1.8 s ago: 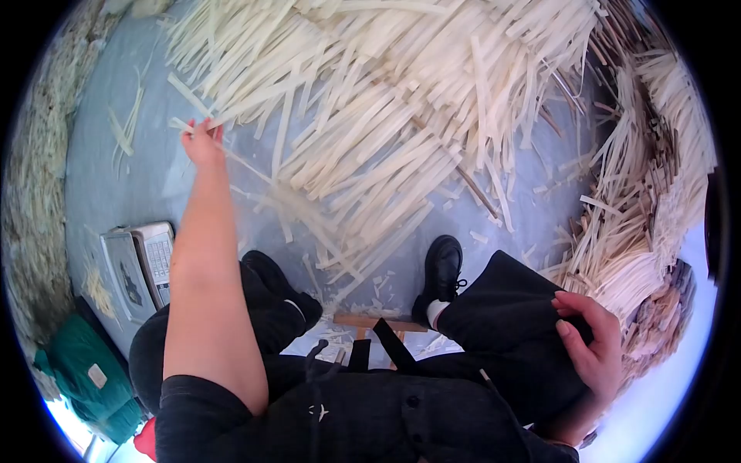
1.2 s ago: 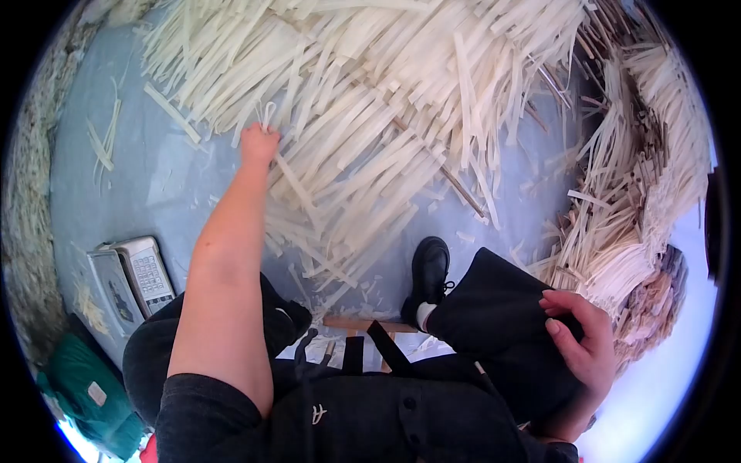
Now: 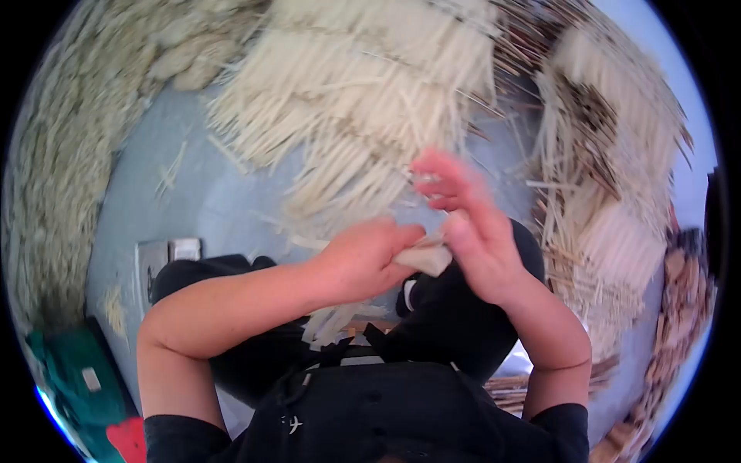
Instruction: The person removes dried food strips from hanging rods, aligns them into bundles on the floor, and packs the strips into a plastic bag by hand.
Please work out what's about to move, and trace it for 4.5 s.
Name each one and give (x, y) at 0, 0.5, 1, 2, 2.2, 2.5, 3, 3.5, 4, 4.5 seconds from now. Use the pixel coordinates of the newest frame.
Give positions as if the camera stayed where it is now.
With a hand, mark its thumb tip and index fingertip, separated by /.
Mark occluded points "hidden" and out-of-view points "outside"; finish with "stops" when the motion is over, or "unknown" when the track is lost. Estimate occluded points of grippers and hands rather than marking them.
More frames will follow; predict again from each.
small bunch of pale dried strips: (411, 257) (331, 181) (288, 205) (363, 252) (360, 255) (348, 250) hidden hidden hidden hidden
long wooden hanging rod: (355, 138) (355, 138) (355, 138) (355, 138) (355, 138) (355, 138) (355, 138) (355, 138) (349, 130) (335, 135)
left hand: (418, 264)/(417, 249) (322, 137)/(340, 147) (294, 176)/(295, 182) (374, 257)/(376, 240) (372, 261)/(375, 248) (354, 254)/(357, 245) (273, 170)/(274, 139) (309, 170)/(309, 158) (323, 146)/(326, 140) (324, 139)/(333, 134)
right hand: (425, 233)/(412, 178) (327, 236)/(330, 226) (450, 139)/(431, 128) (470, 137)/(466, 142) (474, 146)/(470, 149) (436, 148)/(435, 149) (440, 116)/(432, 113) (429, 197)/(434, 186) (423, 190)/(432, 198) (437, 216)/(445, 223)

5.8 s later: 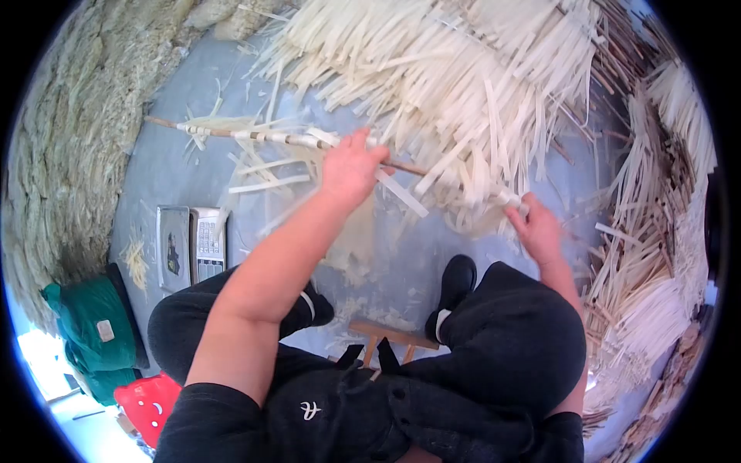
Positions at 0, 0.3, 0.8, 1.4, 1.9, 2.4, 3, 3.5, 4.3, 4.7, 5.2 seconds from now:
long wooden hanging rod: (347, 148) (348, 128) (367, 138) (380, 136) (379, 136) (383, 158) (333, 161) (376, 142) (369, 139) (375, 143) (430, 198)
large bundle of pale dried strips: (353, 179) (353, 168) (366, 178) (382, 179) (378, 175) (378, 178) (368, 195) (377, 209) (352, 193) (347, 187) (334, 199)
left hand: (387, 169)/(381, 159) (400, 154)/(399, 143) (350, 185)/(403, 176) (289, 121)/(300, 110) (286, 124)/(292, 110) (289, 144)/(292, 136) (193, 132)/(211, 118) (372, 179)/(386, 159) (437, 210)/(444, 206) (424, 190)/(428, 190) (411, 205)/(415, 199)
right hand: (509, 211)/(525, 213) (534, 205)/(547, 212) (529, 212)/(540, 221) (529, 211)/(541, 215) (532, 217)/(545, 217) (507, 209)/(524, 186) (481, 206)/(475, 198) (455, 217)/(455, 213) (463, 225)/(467, 227) (473, 238)/(475, 240) (547, 293)/(550, 291)

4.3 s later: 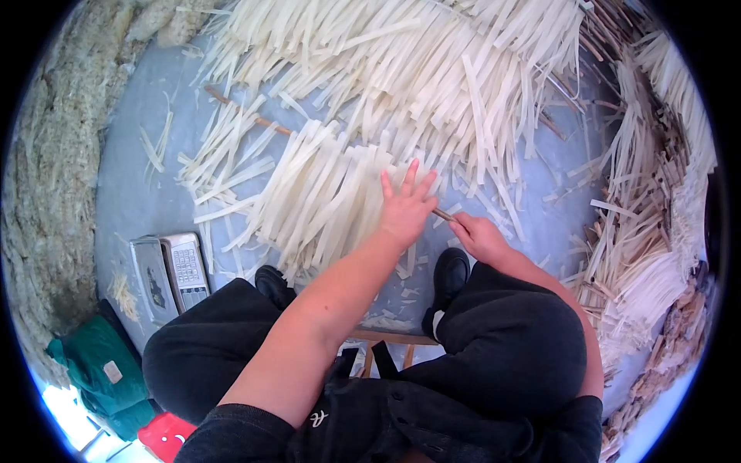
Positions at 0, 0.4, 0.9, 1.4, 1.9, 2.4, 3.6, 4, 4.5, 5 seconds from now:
long wooden hanging rod: (330, 156) (342, 164) (407, 204) (444, 235) (495, 264) (526, 275) outside (540, 405) hidden hidden
large bundle of pale dried strips: (324, 199) (318, 192) (305, 206) (307, 213) stops
left hand: (422, 211)/(428, 205) (404, 190)/(409, 189) (391, 207)/(395, 200) (392, 211)/(396, 205) (390, 216)/(394, 208) (372, 205)/(372, 193) outside outside (154, 368)/(151, 342) (136, 345)/(132, 324)
right hand: (453, 226)/(456, 226) (465, 239)/(466, 239) (546, 283)/(549, 280) (482, 269)/(488, 264) (549, 303)/(553, 299) (552, 305)/(554, 301) (576, 457)/(573, 453) (508, 399)/(504, 396) (560, 393)/(571, 391) unknown

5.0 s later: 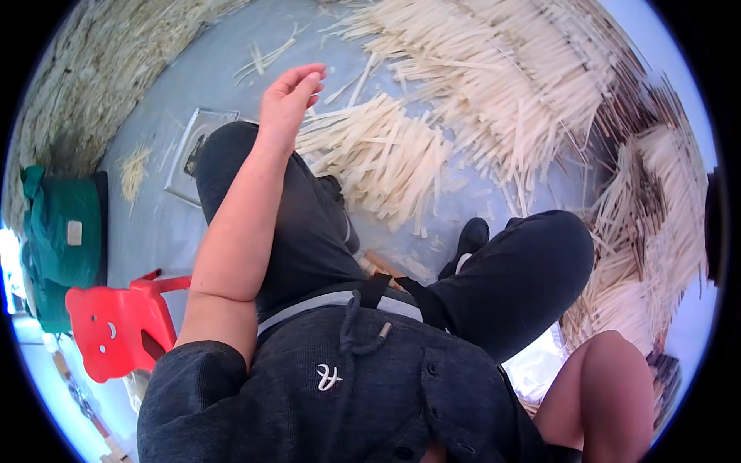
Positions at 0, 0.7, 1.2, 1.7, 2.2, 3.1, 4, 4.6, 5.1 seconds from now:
large bundle of pale dried strips: (376, 156) (376, 156) (376, 156) (385, 157) (388, 152) (395, 149) stops
long pale dried strip: (362, 79) (362, 79) (362, 79) (362, 79) (362, 79) (362, 79) (362, 79) (330, 84) (405, 126)
few translucent dried strips: hidden hidden hidden hidden (311, 97) (311, 97) (312, 107) (312, 53) (311, 48)
left hand: (314, 74)/(320, 66) (214, 47)/(227, 28) (280, 102)/(283, 99) (361, 121)/(349, 104) (379, 133)/(370, 124) (307, 127)/(300, 120) (318, 140)/(313, 141) (315, 100)/(314, 97) (306, 88)/(305, 87)

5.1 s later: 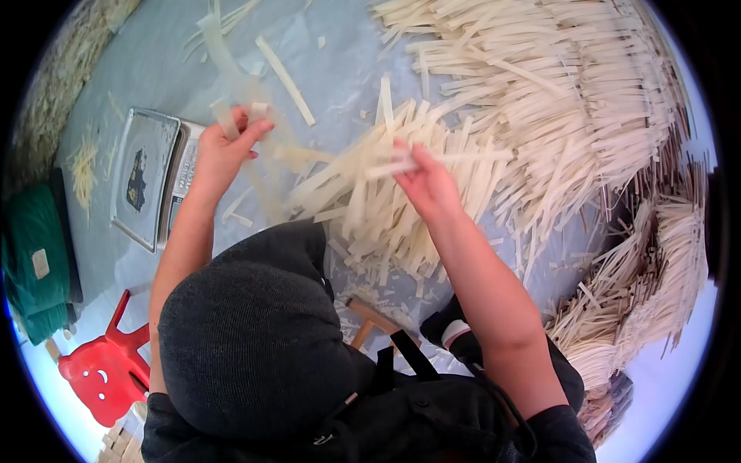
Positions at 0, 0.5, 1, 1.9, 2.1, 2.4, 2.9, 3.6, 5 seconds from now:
large bundle of pale dried strips: (399, 191) (399, 191) (399, 191) (399, 191) (399, 191) (399, 191) (399, 191) (399, 191) (385, 181)
folded pale dried strip: (285, 80) (285, 80) (285, 80) (285, 80) (285, 80) (285, 80) (285, 80) (397, 52) hidden
few translucent dried strips: (249, 112) (264, 117) (377, 172) hidden hidden hidden hidden hidden hidden
flat pale dried strip: hidden (291, 139) (291, 139) (291, 139) (291, 135) (280, 104) (283, 112) (383, 75) hidden
left hand: (265, 122)/(266, 113) (253, 125)/(254, 110) (326, 173)/(337, 148) (256, 140)/(238, 135) (274, 136)/(256, 140) (267, 105)/(271, 106) (312, 114)/(319, 107) (411, 62)/(393, 49) (374, 155)/(361, 131)
right hand: (417, 147)/(411, 143) (389, 181)/(400, 188) (485, 137)/(472, 128) (454, 184)/(472, 169) (451, 197)/(471, 182) (440, 198)/(465, 181) (443, 200)/(465, 180) (463, 198)/(480, 185) (400, 105)/(408, 106)

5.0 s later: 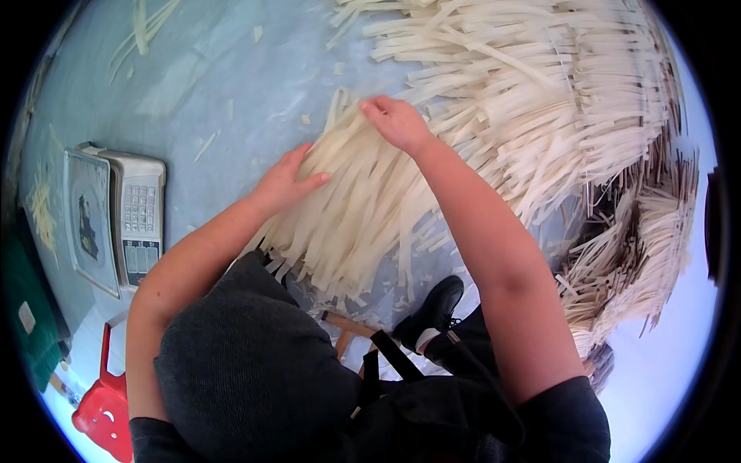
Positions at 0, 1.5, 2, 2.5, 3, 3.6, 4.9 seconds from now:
large bundle of pale dried strips: (342, 203) (352, 213) (355, 214) (345, 176) (340, 200) (350, 211) (357, 210)
left hand: (326, 177)/(309, 143) (325, 188)/(309, 154) (325, 188)/(310, 152) (361, 167)/(346, 138) (329, 188)/(309, 143) (331, 220)/(317, 162) (330, 222)/(315, 162)
right hand: (355, 114)/(366, 107) (449, 175)/(452, 163) (433, 232)/(436, 232) (364, 197)/(356, 172) (358, 225)/(352, 211) (427, 117)/(433, 112) (448, 103)/(453, 107)

